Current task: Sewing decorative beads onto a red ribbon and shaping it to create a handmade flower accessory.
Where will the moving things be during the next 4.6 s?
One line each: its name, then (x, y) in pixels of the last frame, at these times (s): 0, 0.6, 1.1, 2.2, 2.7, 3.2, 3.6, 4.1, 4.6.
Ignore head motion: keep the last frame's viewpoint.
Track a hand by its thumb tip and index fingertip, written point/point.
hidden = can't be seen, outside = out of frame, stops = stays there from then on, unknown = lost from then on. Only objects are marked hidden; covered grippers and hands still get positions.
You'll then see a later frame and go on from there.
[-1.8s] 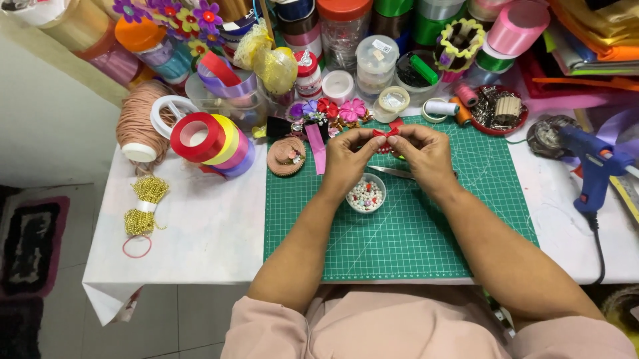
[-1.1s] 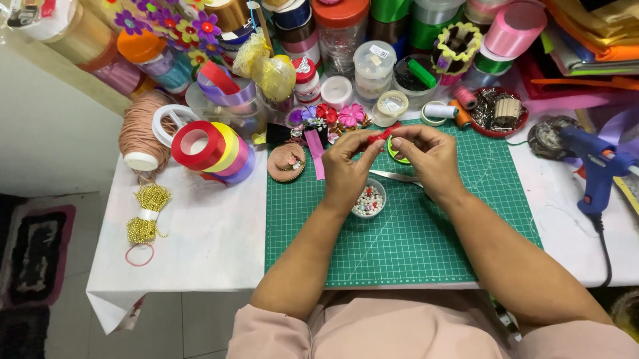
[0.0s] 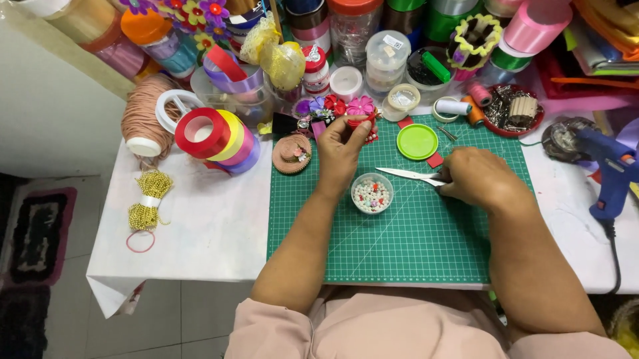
red beaded ribbon flower: (361, 123) (354, 123) (344, 127) (359, 109) (361, 114) (363, 117) (363, 117) (368, 108) (353, 95)
scissors with black and red handles: (427, 177) (434, 177) (428, 167) (417, 127) (419, 139) (419, 140) (419, 141) (427, 128) (408, 158)
left hand: (369, 123)/(370, 116) (359, 120)/(362, 115) (348, 118)/(352, 114) (369, 98)/(374, 101) (372, 112)/(374, 116) (373, 114)/(377, 117) (373, 115)/(377, 118) (368, 103)/(379, 98) (363, 102)/(364, 81)
right hand: (448, 190)/(447, 182) (458, 183)/(454, 176) (450, 179)/(453, 171) (433, 150)/(435, 132) (434, 162)/(436, 140) (435, 162)/(438, 144) (436, 162)/(438, 147) (442, 154)/(442, 144) (427, 179)/(427, 156)

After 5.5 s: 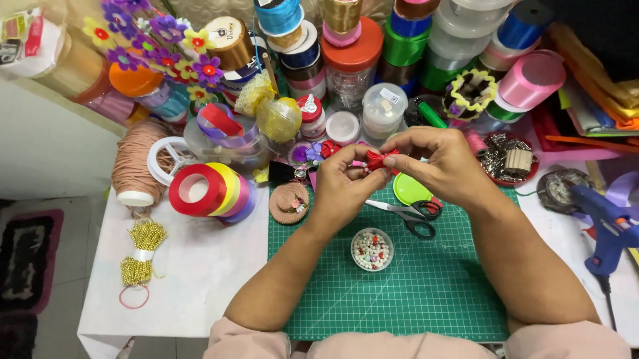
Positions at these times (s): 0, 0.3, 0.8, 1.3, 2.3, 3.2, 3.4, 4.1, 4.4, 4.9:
red beaded ribbon flower: (378, 160) (392, 134) (395, 139) (398, 142) (344, 120) (343, 114) (342, 117) (352, 132) (360, 132) (361, 177)
clear round lid with label: (385, 101) (385, 101) (385, 101) (385, 101) (385, 101) (381, 101) (383, 103) (380, 103) (383, 99) (389, 84)
left hand: (391, 171)/(383, 151) (403, 148)/(398, 132) (397, 144)/(400, 139) (404, 153)/(399, 138) (351, 128)/(348, 111) (323, 104)/(346, 95) (334, 107)/(347, 95) (377, 143)/(358, 115) (382, 138)/(359, 110) (386, 189)/(366, 164)
right hand: (384, 161)/(380, 150) (399, 129)/(397, 127) (400, 133)/(397, 133) (405, 135)/(403, 133) (496, 88)/(504, 76) (371, 127)/(386, 85) (374, 127)/(388, 83) (365, 122)/(386, 83) (366, 120)/(390, 80) (376, 104)/(388, 64)

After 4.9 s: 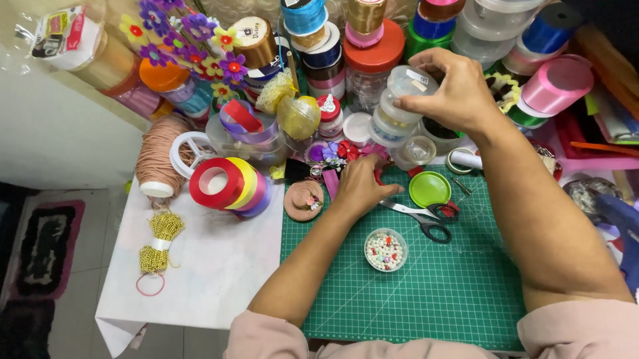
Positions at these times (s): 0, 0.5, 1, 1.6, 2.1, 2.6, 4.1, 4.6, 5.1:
stack of clear bead containers: (399, 110) (395, 132) (400, 137) (408, 145) (410, 168) (425, 159) (423, 192) (419, 190) (422, 160)
clear round lid with label: (411, 84) (398, 110) (403, 106) (416, 105) (424, 127) (439, 119) (502, 234) stops
left hand: (403, 190)/(383, 164) (431, 157)/(373, 102) (420, 154)/(395, 102) (424, 159)/(418, 100) (412, 176)/(429, 125) (437, 171)/(436, 103) (434, 217)/(432, 158) (435, 210)/(432, 156) (433, 186)/(431, 131)
right hand: (397, 104)/(411, 64) (389, 131)/(393, 84) (385, 124)/(399, 75) (392, 121)/(416, 80) (404, 150)/(420, 102) (414, 144)/(407, 65) (468, 187)/(466, 178) (425, 177)/(427, 169) (426, 142)/(435, 140)

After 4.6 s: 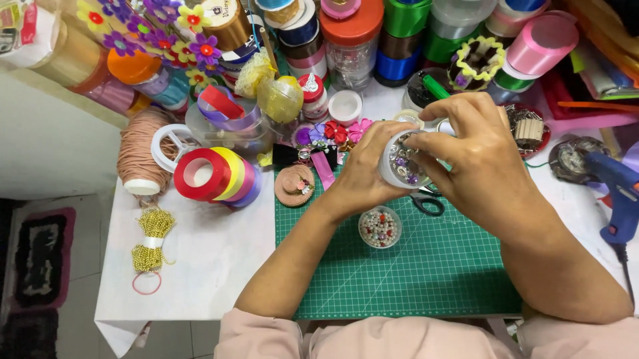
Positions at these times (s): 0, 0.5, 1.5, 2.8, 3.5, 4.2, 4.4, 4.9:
red beaded ribbon flower: (363, 159) (363, 159) (363, 159) (363, 159) (363, 159) (363, 159) (363, 154) (381, 138)
stack of clear bead containers: (404, 162) (406, 131) (385, 82) (388, 87) stops
small blue gem bead: hidden hidden (462, 85) (535, 59) (562, 54) (613, 43) (624, 42) (588, 49)
left hand: (423, 182)/(416, 127) (420, 158)/(415, 101) (401, 99)/(369, 61) (368, 74)/(375, 80) (380, 85)/(387, 87) (338, 131)/(349, 134) (350, 153)/(368, 136) (383, 143)/(381, 138)
right hand: (410, 149)/(412, 141) (410, 113)/(419, 110) (462, 84)/(459, 71) (533, 54)/(537, 43) (560, 48)/(566, 39) (617, 41)/(624, 25) (630, 43)/(628, 32) (589, 48)/(602, 32)

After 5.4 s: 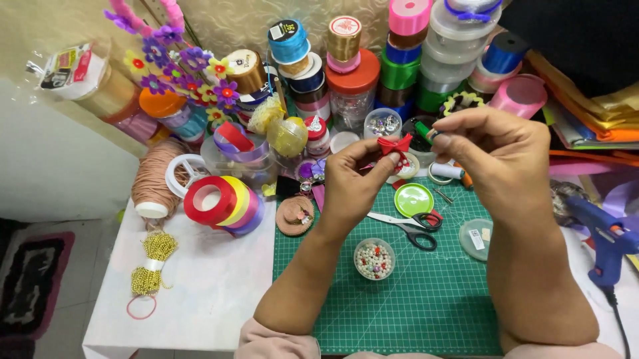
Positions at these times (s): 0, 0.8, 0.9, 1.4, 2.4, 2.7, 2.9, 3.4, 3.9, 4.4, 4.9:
red beaded ribbon flower: (395, 150) (392, 161) (392, 162) (387, 160) (382, 156) (380, 155) (380, 154) (350, 146) (323, 142) (316, 137) (314, 135)
stack of clear bead containers: (382, 129) (382, 129) (382, 129) (382, 129) (382, 129) (382, 129) (382, 129) (382, 129) (382, 129) (380, 130) (372, 173)
small blue gem bead: (434, 136) (398, 157) (398, 157) (392, 154) (390, 153) (388, 154) (387, 152) (423, 114) hidden hidden hidden
left hand: (397, 155)/(397, 139) (396, 169)/(401, 152) (396, 170)/(401, 153) (388, 162)/(394, 149) (379, 157)/(391, 140) (377, 155)/(390, 140) (376, 154)/(389, 142) (339, 140)/(353, 133) (312, 137)/(329, 129) (306, 129)/(317, 123) (312, 134)/(317, 124)
right hand: (437, 135)/(438, 127) (401, 154)/(399, 148) (401, 154)/(398, 148) (396, 154)/(390, 147) (393, 151)/(387, 141) (388, 152)/(385, 142) (388, 152)/(385, 141) (414, 118)/(424, 109) (398, 114)/(388, 108) (390, 141)/(388, 136) (388, 191)/(388, 190)

